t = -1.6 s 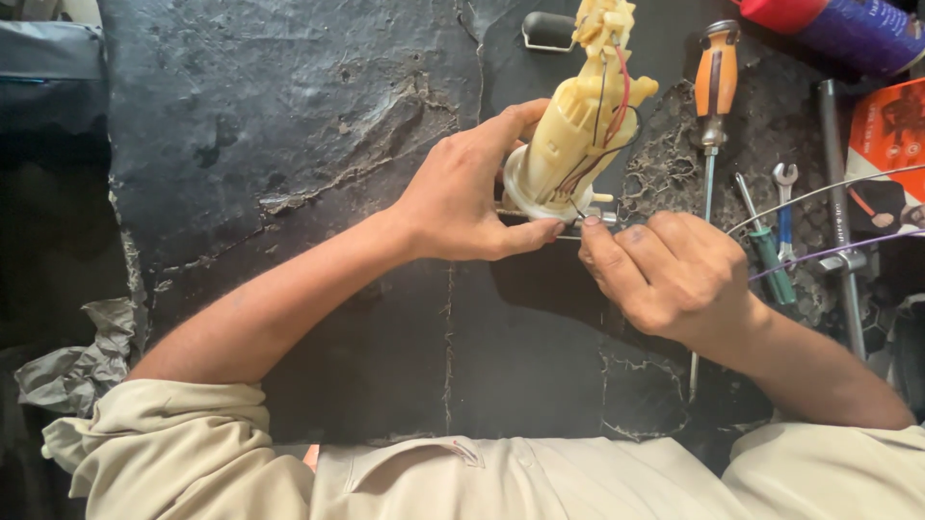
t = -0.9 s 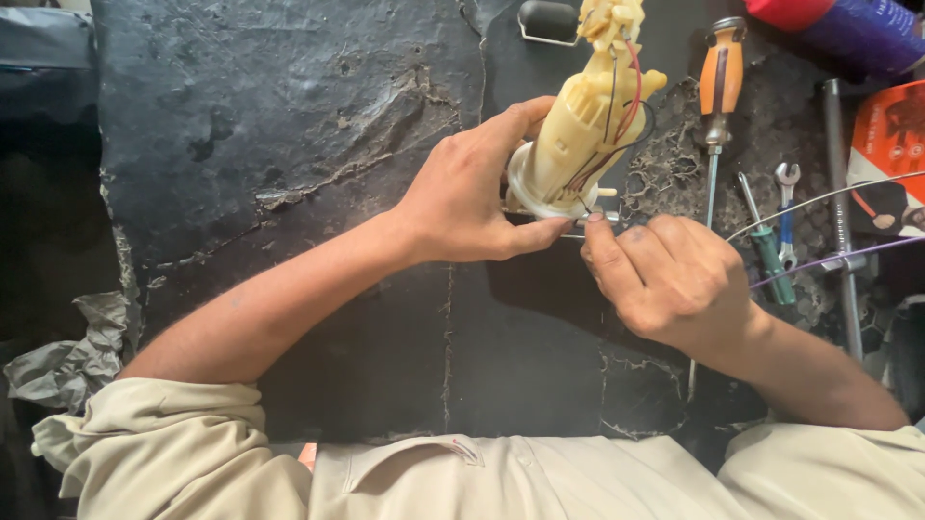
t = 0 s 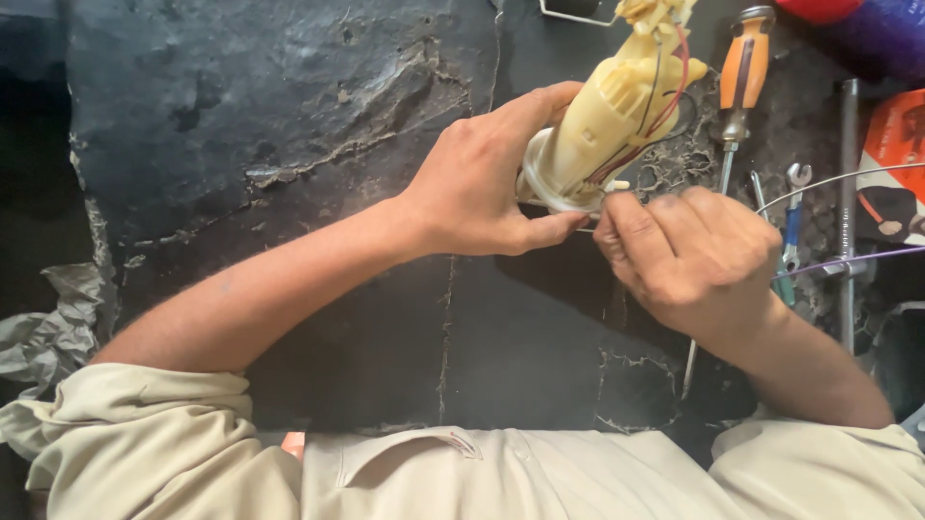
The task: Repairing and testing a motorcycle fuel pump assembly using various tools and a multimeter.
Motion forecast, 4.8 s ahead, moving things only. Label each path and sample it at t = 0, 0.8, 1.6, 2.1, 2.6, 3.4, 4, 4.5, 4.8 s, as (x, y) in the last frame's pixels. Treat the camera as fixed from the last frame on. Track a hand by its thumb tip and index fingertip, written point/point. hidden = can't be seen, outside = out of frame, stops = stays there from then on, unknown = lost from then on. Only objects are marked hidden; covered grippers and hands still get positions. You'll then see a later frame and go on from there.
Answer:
purple wire: (861, 257) (861, 257) outside outside outside outside outside outside outside
grey wire with black end: (824, 182) (838, 158) (872, 152) stops
left hand: (572, 222)/(583, 85) (573, 223)/(580, 88) (596, 212)/(601, 80) (576, 221)/(584, 94) (580, 225)/(590, 95) (580, 219)/(580, 93) (588, 228)/(580, 95) stops
right hand: (608, 210)/(619, 199) (605, 211)/(620, 187) (789, 318)/(757, 282) (765, 334)/(732, 297) (806, 337)/(750, 283) (737, 220)/(700, 203) (656, 227)/(654, 211) (651, 224)/(658, 207) (672, 226)/(648, 220)

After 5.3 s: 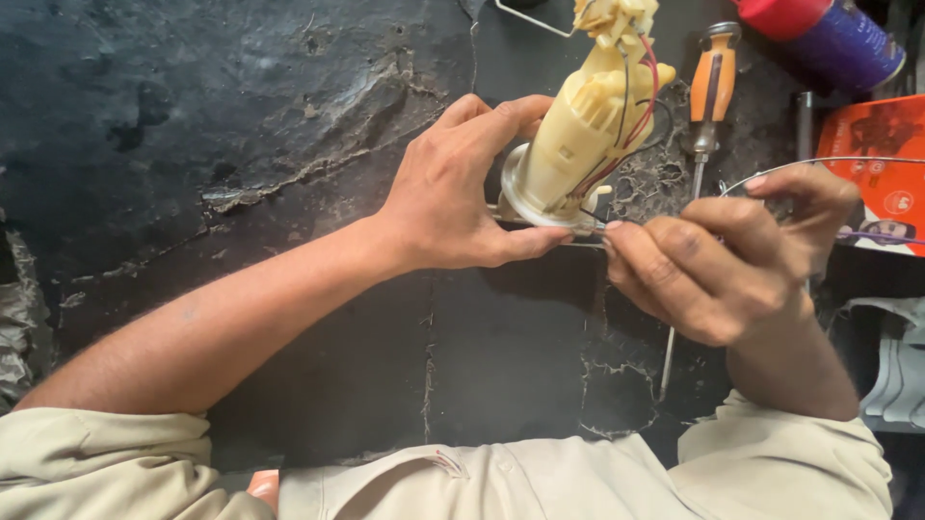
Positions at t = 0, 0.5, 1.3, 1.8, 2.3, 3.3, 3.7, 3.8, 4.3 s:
purple wire: (882, 237) (865, 229) (849, 235) (848, 237) (847, 239) (848, 240) (886, 250) (888, 258) (850, 242)
right hand: (615, 238)/(613, 226) (605, 235)/(610, 225) (608, 232)/(613, 213) (602, 231)/(609, 214) (602, 231)/(606, 216) (605, 237)/(609, 216) (719, 323)/(738, 317) (718, 325)/(735, 317) (671, 307)/(675, 301)

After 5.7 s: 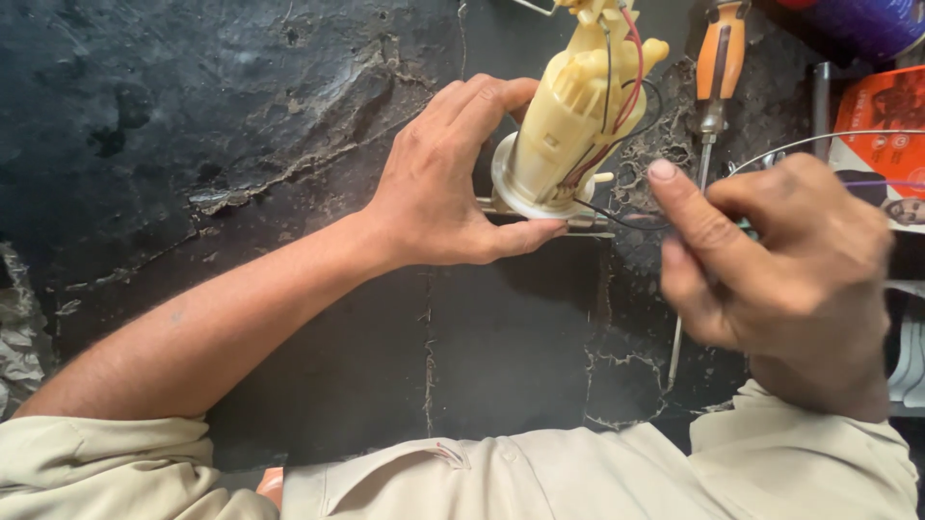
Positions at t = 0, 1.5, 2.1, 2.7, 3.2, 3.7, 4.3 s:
cream plastic fuel pump assembly: (575, 113) (590, 118) (592, 117) (597, 113) (675, 62) (686, 80) (692, 91)
purple wire: (882, 183) (850, 222) (849, 226) (867, 233) outside outside outside
left hand: (550, 220)/(539, 91) (560, 229)/(549, 98) (561, 229)/(549, 97) (563, 222)/(567, 87) (635, 208)/(646, 40) (642, 215)/(653, 48) (640, 220)/(657, 58)
right hand: (699, 238)/(653, 184) (659, 222)/(619, 205) (649, 224)/(617, 203) (631, 247)/(633, 206) (695, 251)/(718, 215) (692, 243)/(704, 204) (702, 234)/(697, 195)

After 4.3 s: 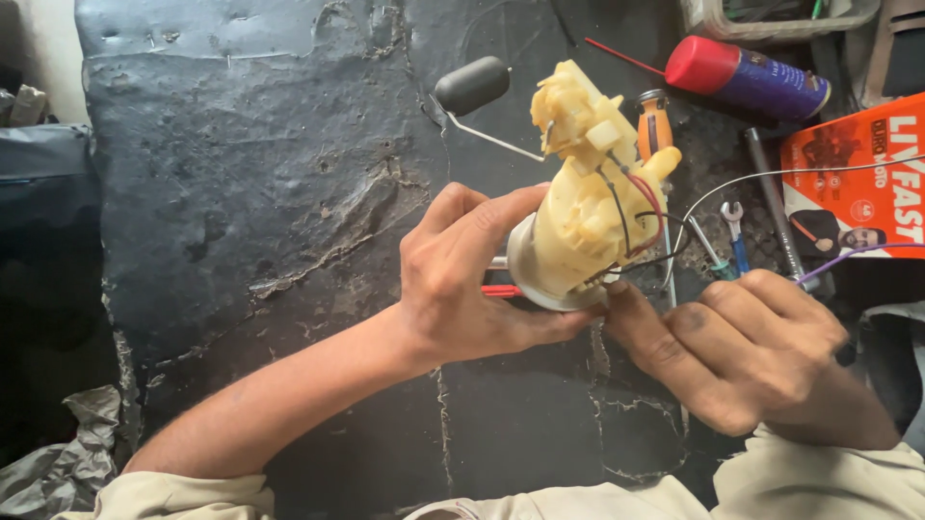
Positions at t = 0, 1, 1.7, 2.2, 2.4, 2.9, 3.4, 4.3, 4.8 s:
cream plastic fuel pump assembly: (590, 202) (588, 214) (595, 225) (606, 240) (612, 245) (613, 257) (632, 258) (565, 295) (586, 307)
purple wire: (856, 251) (847, 265) (846, 265) (841, 264) (838, 264) (835, 265) hidden hidden hidden
left hand: (586, 300)/(547, 189) (586, 299)/(541, 203) (589, 299)/(543, 209) (593, 301)/(538, 224) (589, 300)/(538, 225) (594, 301)/(535, 227) (564, 296)/(546, 219) (550, 287)/(546, 238) (542, 277)/(548, 241)
right hand: (638, 307)/(613, 277) (637, 320)/(607, 285) (635, 320)/(607, 293) (636, 324)/(613, 303) (638, 329)/(614, 310) (638, 337)/(611, 317) (771, 309)/(762, 305) (755, 245)/(745, 239) unknown

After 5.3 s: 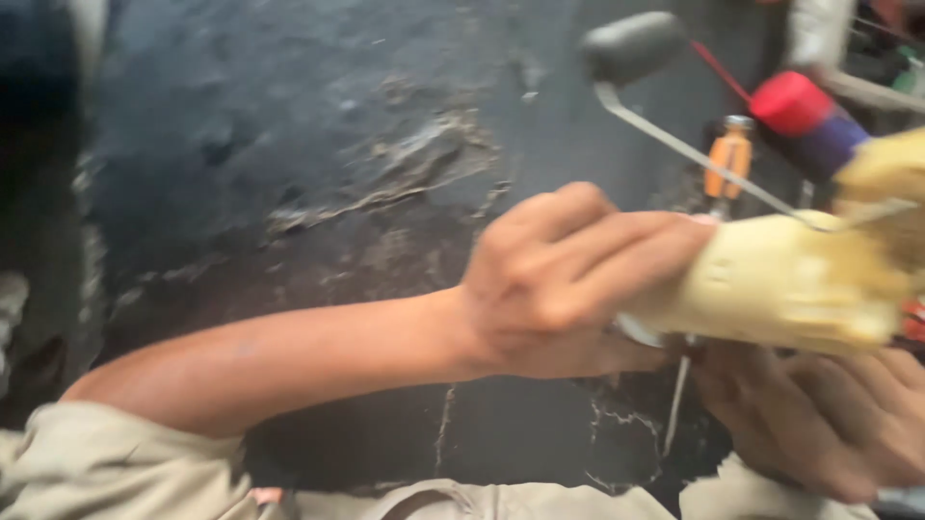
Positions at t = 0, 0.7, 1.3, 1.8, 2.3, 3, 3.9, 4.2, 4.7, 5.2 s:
cream plastic fuel pump assembly: (802, 272) (802, 274) (801, 283) (752, 277) (750, 274) (741, 246) (744, 259) stops
left hand: (655, 319)/(693, 223) (721, 358)/(745, 241) (731, 364)/(755, 245) (723, 378)/(743, 255) (714, 376)/(746, 250) (712, 355)/(728, 226) (713, 356)/(733, 234) (712, 351)/(732, 236) (708, 355)/(728, 239) (707, 347)/(732, 239)

